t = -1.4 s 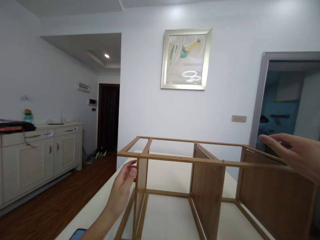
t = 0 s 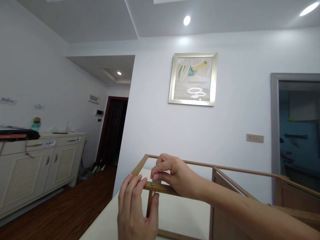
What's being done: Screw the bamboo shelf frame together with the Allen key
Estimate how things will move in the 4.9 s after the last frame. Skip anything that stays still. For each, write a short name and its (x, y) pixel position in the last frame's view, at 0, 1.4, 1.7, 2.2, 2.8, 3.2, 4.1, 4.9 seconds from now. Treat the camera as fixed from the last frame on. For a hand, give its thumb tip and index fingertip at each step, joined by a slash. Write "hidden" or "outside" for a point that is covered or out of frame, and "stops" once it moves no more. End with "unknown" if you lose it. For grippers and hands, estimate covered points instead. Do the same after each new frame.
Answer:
left hand: (153, 191)/(147, 179) (151, 193)/(144, 180) (151, 193)/(144, 181) (151, 193)/(145, 181) (151, 192)/(137, 172) (149, 193)/(141, 177) stops
right hand: (155, 175)/(150, 182) (153, 176)/(146, 181) (151, 174)/(147, 177) (156, 174)/(158, 178) (169, 178)/(161, 181) (169, 176)/(160, 181) (164, 177)/(157, 184) (166, 183)/(158, 182)

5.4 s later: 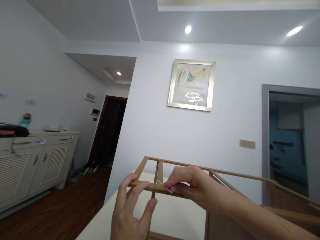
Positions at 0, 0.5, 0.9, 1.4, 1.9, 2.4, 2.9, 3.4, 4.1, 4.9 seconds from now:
small silver Allen key: (162, 185) (161, 187) (154, 184) (155, 184) (156, 182) (154, 179) (153, 178) (154, 178) (154, 177) (155, 181)
left hand: (149, 194)/(148, 183) (148, 194)/(143, 181) stops
right hand: (168, 187)/(163, 192) (167, 193)/(159, 193) (150, 192)/(146, 189) (141, 181)/(139, 175) (141, 178)/(138, 177) (143, 175)/(139, 178) (143, 175)/(140, 178) (146, 173)/(141, 176) (144, 174)/(143, 178) (147, 170)/(143, 168)

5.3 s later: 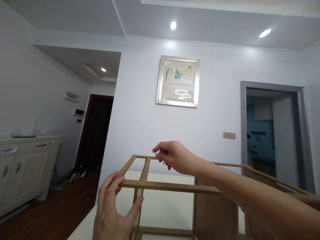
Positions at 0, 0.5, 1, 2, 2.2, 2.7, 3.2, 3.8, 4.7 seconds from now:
small silver Allen key: (154, 152) (204, 168) (229, 183) (216, 176) (217, 179) (219, 182) (222, 176) (213, 175) (223, 189)
left hand: (136, 192)/(124, 176) (159, 196)/(157, 183) (227, 197)/(216, 189) (205, 191)/(201, 184) (204, 191)/(201, 185) (200, 191)/(201, 184) (202, 192)/(201, 185) (200, 190)/(202, 184) (199, 191)/(200, 184)
right hand: (157, 154)/(153, 154) (208, 173)/(204, 173) (220, 175)/(216, 172) (214, 175)/(210, 174) (215, 176)/(211, 175) (218, 180)/(214, 178) (224, 169)/(217, 172) (221, 178)/(215, 176) (223, 185)/(219, 185)

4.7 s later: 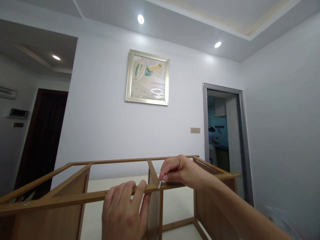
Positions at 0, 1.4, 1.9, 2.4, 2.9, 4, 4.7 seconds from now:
small silver Allen key: (161, 183) (160, 180) (161, 178) (164, 174) (168, 176) (159, 184) (161, 178)
right hand: (161, 180)/(159, 180) (150, 175)/(147, 176) (156, 171)/(152, 172) (167, 170)/(165, 172) (178, 174)/(174, 171) (154, 187)/(151, 187) (147, 176)/(144, 175)

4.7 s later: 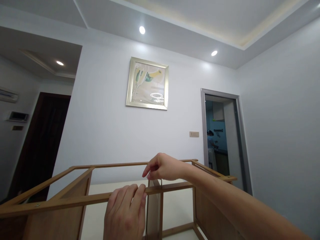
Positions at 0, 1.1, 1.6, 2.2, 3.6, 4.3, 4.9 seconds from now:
small silver Allen key: (161, 181) (164, 177) (169, 179) (169, 183) (160, 180) (164, 178) (169, 182)
right hand: (148, 179)/(144, 178) (173, 174)/(167, 174) (178, 179)/(174, 178) (176, 192)/(176, 189) (146, 179)/(147, 178) (166, 174)/(169, 177) (175, 185)/(177, 185)

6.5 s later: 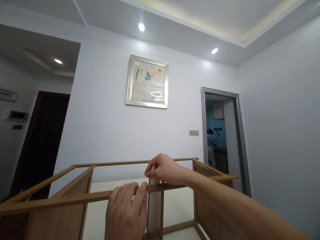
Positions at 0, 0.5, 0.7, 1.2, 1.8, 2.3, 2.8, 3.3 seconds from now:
right hand: (148, 176)/(147, 177) (150, 176)/(150, 177) (149, 174)/(152, 177) (160, 173)/(162, 176) (164, 177)/(170, 182) (165, 177)/(179, 181) (166, 178)/(177, 186) (165, 179)/(177, 187)

